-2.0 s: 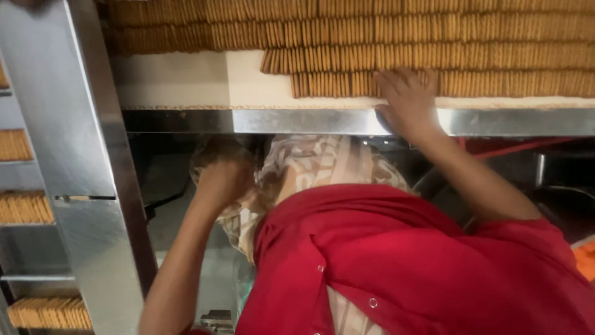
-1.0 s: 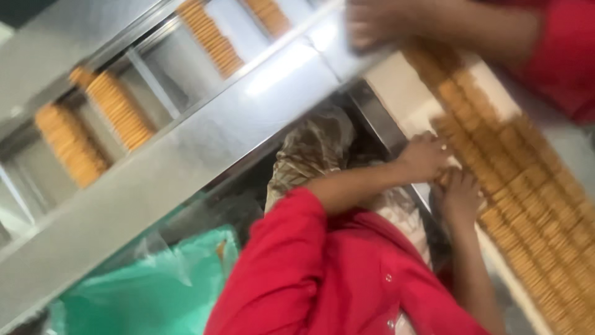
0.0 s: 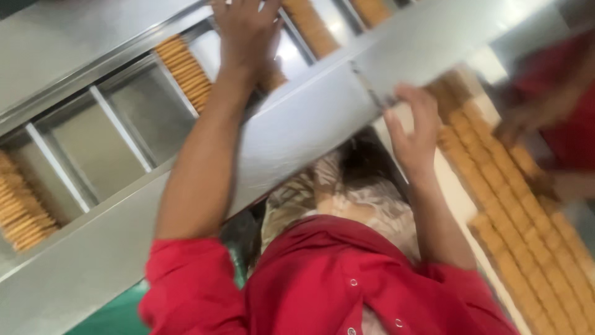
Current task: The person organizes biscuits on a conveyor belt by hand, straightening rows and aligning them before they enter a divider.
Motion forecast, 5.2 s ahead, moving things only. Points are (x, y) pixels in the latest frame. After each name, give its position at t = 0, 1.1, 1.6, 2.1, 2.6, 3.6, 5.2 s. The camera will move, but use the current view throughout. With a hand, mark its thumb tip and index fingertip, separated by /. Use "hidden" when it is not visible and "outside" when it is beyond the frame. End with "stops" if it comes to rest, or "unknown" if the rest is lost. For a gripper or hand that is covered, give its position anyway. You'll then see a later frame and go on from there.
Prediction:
stack of biscuits: hidden (418, 152) (358, 95) (160, 41) hidden hidden hidden
left hand: (276, 19)/(279, 0) (407, 164)/(415, 141) (359, 103)/(367, 98) (170, 65)/(149, 29) (184, 99)/(187, 79) (434, 218)/(462, 194) unknown
right hand: (388, 116)/(398, 96) (413, 163)/(433, 145) (406, 163)/(415, 150) (198, 78)/(192, 36) (369, 198)/(379, 165) (439, 235)/(464, 208) (304, 139)/(313, 106)

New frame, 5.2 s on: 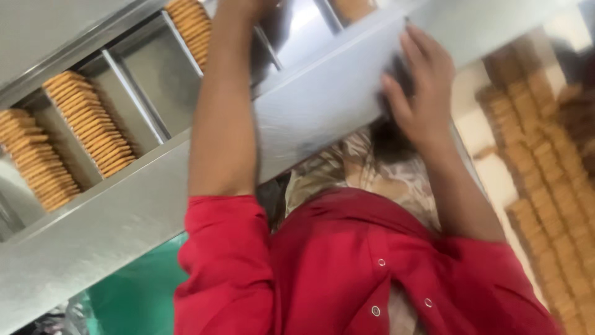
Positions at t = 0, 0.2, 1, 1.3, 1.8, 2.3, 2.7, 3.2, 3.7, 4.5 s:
stack of biscuits: hidden hidden (478, 133) (472, 142) (522, 138) (258, 69) (308, 67) hidden hidden hidden
stack of biscuits: hidden hidden hidden hidden hidden hidden hidden (514, 208) (471, 213) outside
right hand: (389, 81)/(407, 44) (472, 154)/(487, 137) (483, 170)/(524, 153) (485, 174)/(502, 158) (488, 155)/(529, 130) (283, 115)/(291, 58) (382, 208)/(397, 175) (507, 245)/(537, 232) (463, 231)/(489, 213) (328, 35)/(346, 6)

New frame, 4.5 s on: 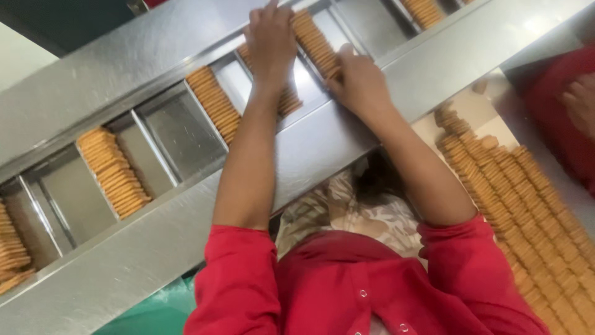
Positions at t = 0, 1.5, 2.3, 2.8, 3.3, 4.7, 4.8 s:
stack of biscuits: hidden (463, 176) (340, 79) hidden hidden hidden hidden
stack of biscuits: hidden hidden hidden (487, 235) (471, 246) (329, 51) (350, 63)
left hand: (292, 27)/(290, 19) (438, 176)/(448, 155) (306, 65)/(314, 53) (432, 240)/(443, 227) (454, 250)/(467, 224) (311, 66)/(304, 31) (314, 68)/(312, 36)
right hand: (328, 82)/(341, 60) (448, 190)/(475, 168) (356, 184)/(381, 147) (486, 276)/(524, 260) (461, 265)/(480, 242) (339, 77)/(357, 63) (358, 105)/(380, 79)

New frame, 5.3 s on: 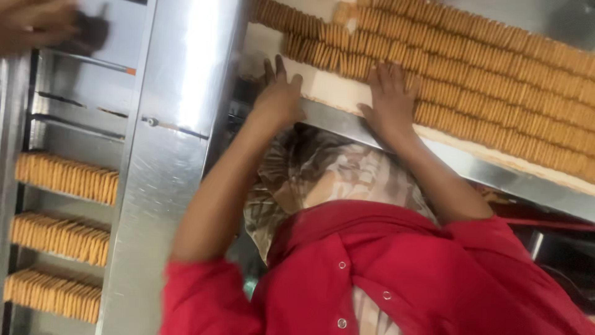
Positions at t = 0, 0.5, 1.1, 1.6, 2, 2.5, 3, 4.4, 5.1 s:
stack of biscuits: (327, 58) (321, 81) (177, 138) (136, 125) hidden hidden hidden hidden hidden
stack of biscuits: hidden hidden hidden hidden (422, 121) (408, 130) (391, 136) hidden hidden
left hand: (300, 106)/(297, 72) (306, 84)/(306, 68) (173, 153)/(141, 139) (93, 149)/(91, 150) (324, 172)/(329, 157) (384, 137)/(385, 113) (384, 138)/(384, 123) unknown
right hand: (359, 107)/(372, 70) (347, 102)/(344, 73) (199, 156)/(176, 126) (224, 194)/(192, 167) (427, 165)/(450, 125) (425, 154)/(435, 134) (390, 150)/(400, 124) (242, 191)/(229, 171) (364, 137)/(357, 116)

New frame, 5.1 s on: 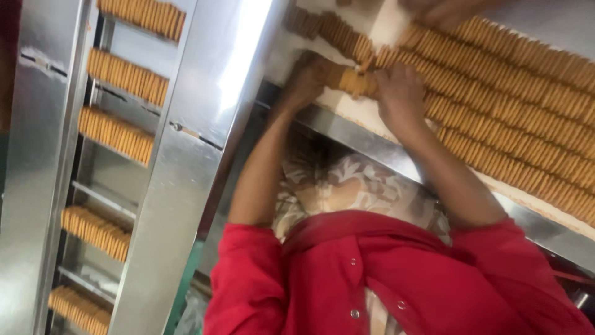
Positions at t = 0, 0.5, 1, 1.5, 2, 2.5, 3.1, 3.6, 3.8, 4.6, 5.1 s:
stack of biscuits: (351, 80) (330, 89) (107, 151) (138, 144) hidden hidden hidden hidden hidden hidden hidden
stack of biscuits: hidden hidden hidden hidden (422, 156) (396, 157) (138, 147) (129, 124) hidden hidden hidden
stack of biscuits: hidden hidden hidden hidden hidden hidden hidden hidden (304, 163) (322, 153) (146, 203)
left hand: (320, 84)/(325, 69) (304, 96)/(310, 69) (123, 159)/(106, 124) (202, 178)/(184, 141) (356, 157)/(364, 150) (377, 158)/(385, 145) (119, 132)/(98, 120) unknown
right hand: (382, 96)/(378, 71) (333, 113)/(335, 75) (141, 167)/(124, 144) (208, 194)/(194, 182) (433, 195)/(458, 165) (401, 183)/(415, 158) (159, 174)/(144, 135) (198, 204)/(185, 162) (274, 219)/(262, 182) (337, 164)/(339, 133) (195, 184)/(185, 150)

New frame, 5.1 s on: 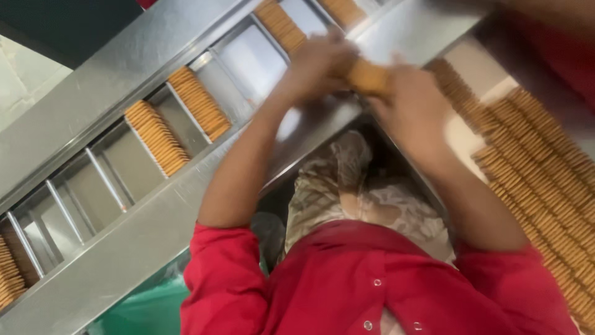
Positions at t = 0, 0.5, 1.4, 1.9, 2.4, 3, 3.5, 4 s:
stack of biscuits: (367, 77) (348, 14) hidden hidden hidden hidden hidden hidden
stack of biscuits: hidden hidden (494, 213) (498, 157) (294, 28) hidden hidden hidden
stack of biscuits: hidden hidden hidden hidden hidden (466, 132) (440, 153) (417, 115)
left hand: (354, 85)/(361, 54) (326, 17)/outside (455, 191)/(475, 182) (464, 151)/(479, 125) (265, 7)/(262, 2) (417, 142)/(431, 122) (437, 134)/(440, 126) (394, 116)/(407, 93)
right hand: (372, 99)/(397, 63) (359, 56)/(368, 39) (501, 250)/(514, 240) (479, 178)/(515, 155) (303, 52)/(322, 15) (456, 178)/(499, 156) (463, 176)/(473, 160) (412, 147)/(437, 107)

